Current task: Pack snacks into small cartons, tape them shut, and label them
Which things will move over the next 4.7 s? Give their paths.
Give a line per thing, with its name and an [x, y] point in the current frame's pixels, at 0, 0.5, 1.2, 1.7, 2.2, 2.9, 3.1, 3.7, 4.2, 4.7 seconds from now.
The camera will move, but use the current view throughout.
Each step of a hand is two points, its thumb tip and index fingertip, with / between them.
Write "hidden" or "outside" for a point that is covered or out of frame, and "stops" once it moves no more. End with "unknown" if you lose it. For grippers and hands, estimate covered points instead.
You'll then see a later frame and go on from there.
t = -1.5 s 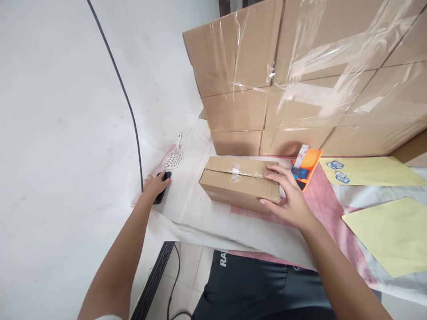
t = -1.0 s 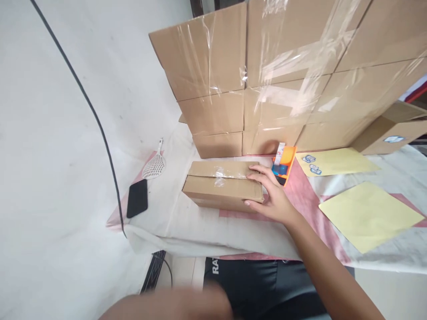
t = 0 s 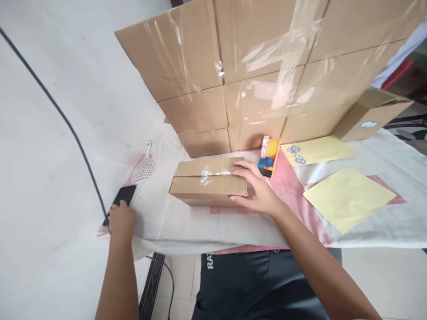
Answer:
small brown carton: [208, 182] [211, 183] [206, 193] [206, 193] [206, 193] [206, 193] [206, 193] [206, 188] [208, 184] [208, 184]
orange and blue tape dispenser: [268, 156] [268, 156] [312, 188] [334, 175] [297, 169] [273, 164] stops
strip of clear tape: hidden hidden hidden [294, 230] [273, 228] [244, 227] [232, 203] [204, 176] [209, 175] [209, 175]
left hand: [133, 204]/[129, 198] [207, 193]/[211, 177] [303, 222]/[296, 218] [319, 256]/[285, 227] [286, 237]/[266, 232] [249, 228]/[233, 221] [226, 217]/[212, 214] [210, 199]/[212, 192] [219, 194]/[218, 177] [221, 198]/[217, 179]
right hand: [230, 198]/[232, 177] [272, 159]/[277, 144] [319, 207]/[321, 222] [349, 183]/[355, 202] unknown

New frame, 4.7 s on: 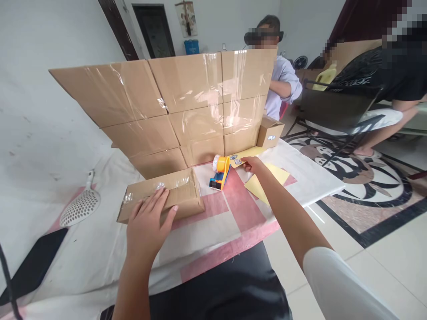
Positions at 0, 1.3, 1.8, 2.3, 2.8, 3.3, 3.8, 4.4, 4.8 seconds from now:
yellow sheet with blue stickers: [246, 156] [281, 197] [268, 184] [248, 163] stops
small blue and white sticker: hidden [234, 212] [210, 206] [195, 208] [208, 213] [210, 216] [208, 188] [201, 191] [201, 191]
left hand: [174, 207]/[169, 190] [229, 211]/[236, 207] [205, 205]/[211, 204] [193, 211]/[197, 207] [204, 220]/[200, 204] [205, 223]/[206, 209] [172, 205]/[169, 199] [170, 199]/[170, 190] [171, 199]/[170, 191]
right hand: [240, 155]/[241, 157] [238, 210]/[237, 220] [256, 190]/[253, 189] [246, 176]/[249, 175] [208, 216]/[207, 213] [210, 219]/[211, 218] [210, 190]/[212, 187] [202, 190]/[201, 186] [201, 190]/[202, 186]

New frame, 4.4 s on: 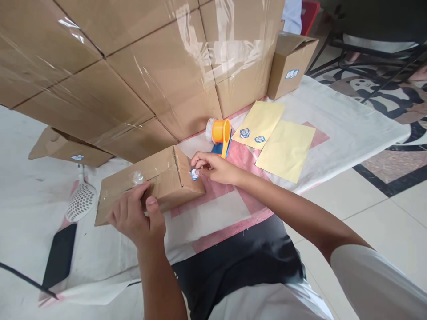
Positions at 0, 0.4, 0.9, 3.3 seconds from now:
small brown carton: [149, 186] [150, 185] [149, 186] [358, 95]
left hand: [149, 197]/[150, 183] [150, 198]/[151, 184] [150, 199]/[152, 185] [287, 173]/[279, 151]
right hand: [196, 173]/[194, 168] [194, 175]/[195, 169] [194, 174]/[197, 166] [359, 122]/outside

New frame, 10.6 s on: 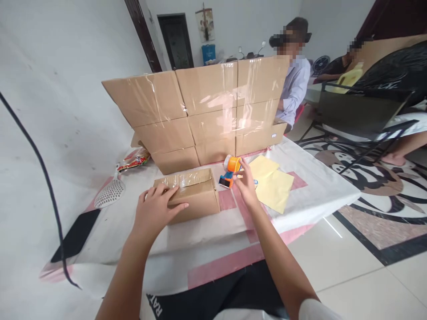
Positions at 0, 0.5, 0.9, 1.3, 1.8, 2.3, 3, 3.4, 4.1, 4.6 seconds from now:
orange and blue tape dispenser: [230, 171] [244, 171] [269, 175] [266, 175] [264, 176] [265, 178] [260, 180] [257, 181] [255, 184] [256, 187]
left hand: [188, 203]/[181, 190] [223, 197]/[215, 181] [269, 196]/[265, 196] [259, 196]/[254, 189] [259, 200]/[253, 203] [258, 199]/[251, 202] [244, 207]/[237, 201] [264, 193]/[244, 168] [259, 196]/[244, 178] [252, 198]/[244, 194]
right hand: [224, 181]/[228, 164] [250, 173]/[249, 179] [278, 185]/[277, 193] [274, 179]/[276, 188] [269, 179]/[272, 189] [269, 178]/[274, 189] [263, 183]/[267, 193] [258, 200]/[254, 205] [255, 202]/[251, 206] [251, 201]/[249, 207]

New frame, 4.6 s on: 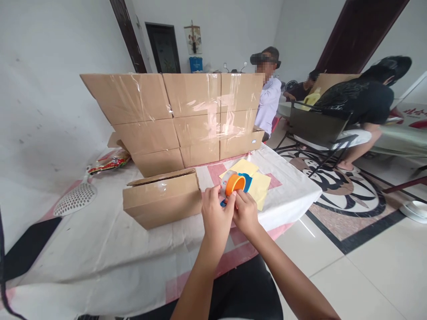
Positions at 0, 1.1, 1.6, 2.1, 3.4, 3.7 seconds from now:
orange and blue tape dispenser: [236, 186] [248, 181] [244, 182] [254, 177] hidden hidden
strip of clear tape: hidden [235, 200] [234, 202] [233, 203] [165, 185] [161, 182]
left hand: [232, 193]/[224, 191] [235, 206]/[231, 218] [233, 207]/[232, 219] [230, 208]/[229, 219] [164, 204]/[168, 208] [171, 194]/[157, 179]
right hand: [231, 197]/[229, 203] [254, 177]/[252, 187] [249, 174]/[250, 185] [258, 167]/[258, 176] [171, 168]/[174, 176] [167, 171]/[168, 176]

